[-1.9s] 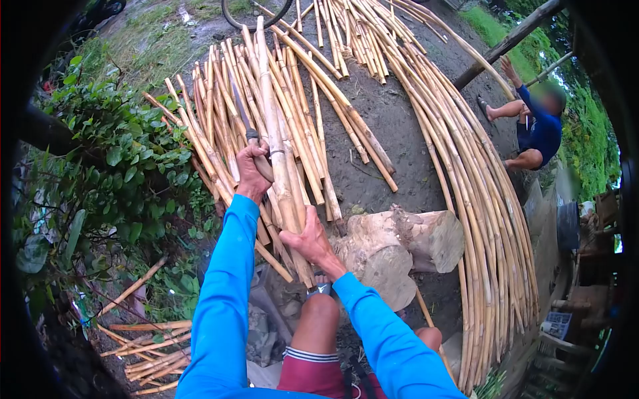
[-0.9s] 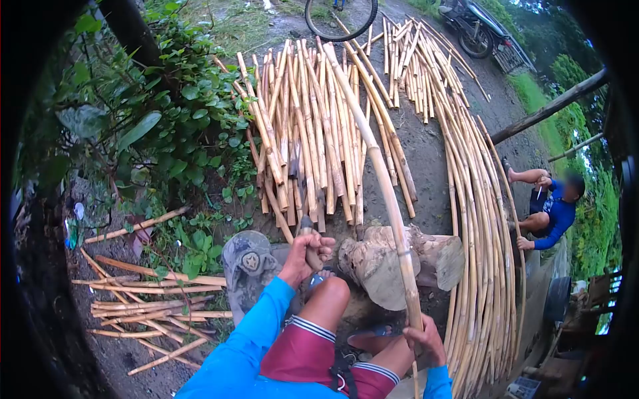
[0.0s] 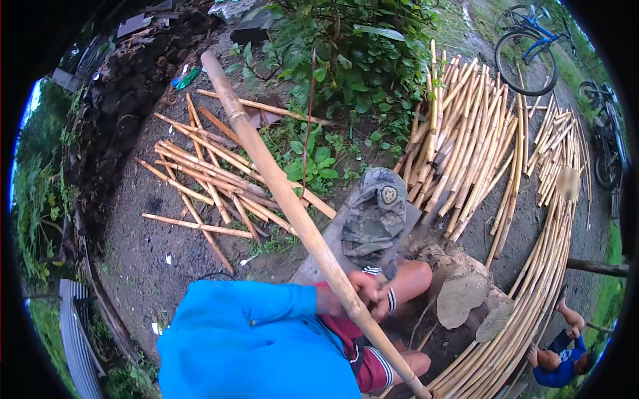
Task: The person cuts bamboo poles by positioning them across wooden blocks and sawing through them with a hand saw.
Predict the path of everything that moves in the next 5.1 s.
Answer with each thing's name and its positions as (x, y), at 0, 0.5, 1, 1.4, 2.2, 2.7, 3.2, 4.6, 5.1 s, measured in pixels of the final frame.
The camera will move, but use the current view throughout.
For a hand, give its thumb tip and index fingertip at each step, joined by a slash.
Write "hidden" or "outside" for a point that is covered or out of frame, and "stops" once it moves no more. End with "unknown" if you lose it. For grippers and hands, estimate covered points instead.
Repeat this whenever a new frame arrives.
hand saw: (394, 261) (223, 206) (223, 223) (300, 181) (455, 334) (448, 337) (437, 336) (436, 336) (431, 342)
cut bamboo piece: (302, 221) (261, 184) (271, 164) (271, 164) hidden hidden hidden hidden hidden
long bamboo pole: hidden hidden hidden hidden (464, 381) (464, 381) (464, 381) (488, 367) (460, 372)
left hand: (372, 293)/(376, 295) (226, 204)/(229, 211) (238, 232)/(238, 238) (311, 220)/(311, 225) (433, 334)/(430, 328) (426, 338)/(422, 336) (423, 339)/(421, 334) (423, 334)/(421, 325) (419, 339)/(415, 330)
right hand: (418, 382)/(426, 382) (326, 299)/(342, 299) (314, 259)/(315, 247) (439, 345)/(440, 343) (405, 396)/(402, 394) (423, 392)/(419, 389) (445, 370)/(448, 373) (467, 396)/(464, 394) outside

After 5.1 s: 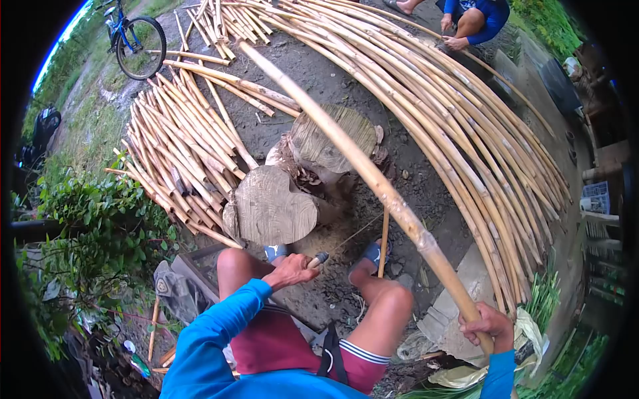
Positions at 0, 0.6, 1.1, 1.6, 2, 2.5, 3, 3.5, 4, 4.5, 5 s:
hand saw: (337, 246) (332, 268) (334, 274) (345, 279) (333, 273) (330, 264) (335, 258) (343, 266) (354, 280) (341, 284) (330, 278)
long bamboo pole: (397, 207) (381, 239) (403, 274) (389, 269) (391, 266) (349, 204) stops
thin bamboo measuring stick: (382, 261) (382, 261) (382, 261) (382, 261) (382, 261) (389, 269) (389, 264) (415, 363) outside (457, 318) (438, 294)
left hand: (318, 271)/(308, 271) (314, 285)/(303, 286) (323, 295)/(320, 291) (330, 300)/(322, 298) (324, 289)/(315, 290) (319, 285)/(310, 288) (326, 278)/(318, 281) (326, 286)/(321, 288) (336, 298)/(328, 302) (323, 302)/(317, 304) (314, 302)/(307, 300)
right hand: (465, 331)/(466, 327) (460, 331)/(464, 326) (448, 319)/(452, 309) (415, 295)/(418, 285) (426, 288)/(433, 284) (384, 287)/(392, 281) (380, 277)/(379, 277) (400, 366)/(402, 370) outside (437, 307)/(450, 316) (422, 287)/(434, 291)

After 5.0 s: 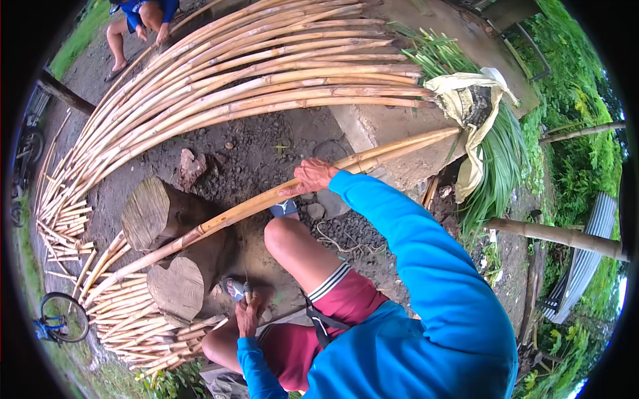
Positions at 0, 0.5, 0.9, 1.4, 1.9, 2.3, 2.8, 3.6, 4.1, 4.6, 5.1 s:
hand saw: (246, 274) (250, 288) (230, 299) (190, 268) (202, 261) (223, 343) (187, 365) (183, 371) stops
thin bamboo measuring stick: (305, 184) (306, 178) (303, 175) (299, 176) (297, 174) (301, 167) (236, 200) (155, 253) (139, 290) (125, 274) (130, 273)
left hand: (256, 299)/(258, 302) (267, 314)/(270, 321) (258, 332)/(258, 335) (212, 291)/(218, 298) (220, 287)/(226, 294) (243, 366)/(246, 366) (221, 372)/(228, 371) (214, 372)/(220, 371) (210, 375)/(215, 374) stops
right hand: (286, 198)/(312, 181) (298, 187)/(318, 173) (301, 179)/(312, 163) (299, 167)/(318, 166) (302, 164)/(319, 165) (296, 161)/(314, 159) (316, 232)/(327, 225) (147, 284)/(156, 268) (123, 312)/(126, 303) (120, 292)/(119, 281) (120, 292)/(124, 280)

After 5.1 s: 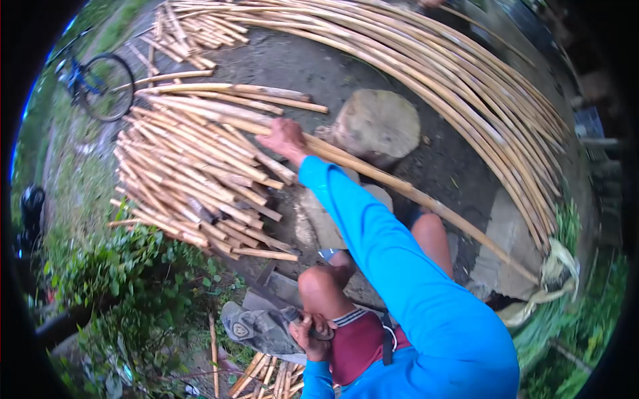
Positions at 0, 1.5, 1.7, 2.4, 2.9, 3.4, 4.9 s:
hand saw: (265, 292) (292, 273) (297, 282) (310, 274) (310, 275) (315, 275) (413, 246)
long bamboo pole: (374, 174) (374, 174) (374, 174) (374, 174) (374, 174) (374, 174) (390, 196)
thin bamboo measuring stick: (268, 132) (362, 90) (409, 102) (482, 215) (472, 216) stops
left hand: (306, 319)/(309, 319) (326, 314)/(329, 315) (344, 317)/(345, 321) (353, 312)/(351, 314) (351, 313)/(351, 315) (353, 313)/(351, 314) (408, 284)/(401, 292)
right hand: (257, 139)/(272, 134) (465, 156)/(473, 154) (491, 178)/(495, 175) (519, 232)/(521, 229) (507, 240)/(506, 232) (493, 238)/(494, 230) (440, 211)/(445, 218)

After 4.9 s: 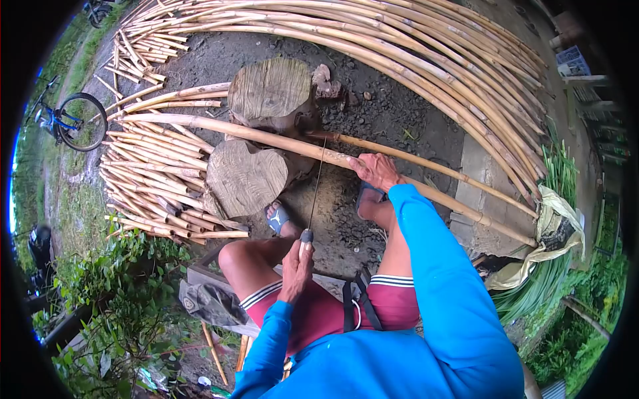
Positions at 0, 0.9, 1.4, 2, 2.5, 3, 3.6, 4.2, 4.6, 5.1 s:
hand saw: (313, 204) (334, 201) (335, 182) (331, 202) (340, 169) (325, 189) (338, 167) (330, 204) (328, 208) (318, 193)
long bamboo pole: (339, 160) (342, 160) (343, 160) (344, 163) (342, 162) (356, 168) (342, 163) (342, 162) (338, 156) (331, 150)
left hand: (310, 246)/(309, 255) (327, 245)/(319, 250) (330, 221)/(318, 224) (323, 243)/(316, 249) (337, 199)/(324, 209) (325, 230)/(316, 227) (335, 203)/(327, 210) (326, 249)/(317, 248) (323, 250)/(315, 257) (318, 239)/(314, 237)
right hand: (350, 161)/(365, 169) (349, 160)/(366, 169) (365, 176)/(372, 170) (367, 174)/(373, 170) (367, 175)/(373, 171) (370, 178)/(374, 171) (366, 179)/(371, 175) (368, 176)/(375, 171) (366, 176)/(373, 171) (363, 177)/(372, 178)

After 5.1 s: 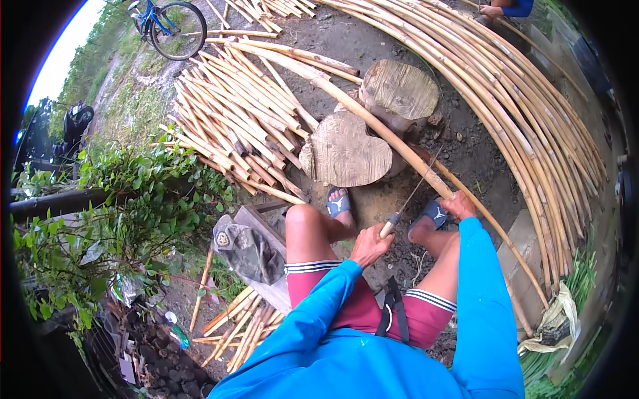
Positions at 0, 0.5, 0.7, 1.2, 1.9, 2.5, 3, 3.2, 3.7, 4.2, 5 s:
hand saw: (409, 198) (417, 200) (417, 201) (398, 198) (398, 184) (401, 179) (401, 183) (395, 179) (389, 182) (393, 183) (392, 192)
long bamboo pole: (421, 168) (426, 178) (426, 178) (424, 185) (434, 202) stops
thin bamboo measuring stick: (496, 226) (496, 226) (496, 226) (496, 226) (496, 226) (499, 231) (489, 241) stops
left hand: (392, 236)/(386, 233) (397, 238)/(388, 237) (398, 238)/(389, 237) (385, 233)/(381, 229) (393, 227)/(387, 229) (393, 226)/(387, 230) (393, 226)/(386, 233) (388, 224)/(383, 228) (386, 224)/(381, 226) (386, 223)/(381, 228) (391, 224)/(384, 228)
right hand: (443, 203)/(447, 207) (442, 202)/(451, 206) (443, 202)/(451, 207) (444, 205)/(445, 201) (467, 177)/(476, 176) (490, 201)/(489, 221) (486, 218)/(484, 235) (485, 218)/(483, 234) (488, 221)/(487, 238) stops

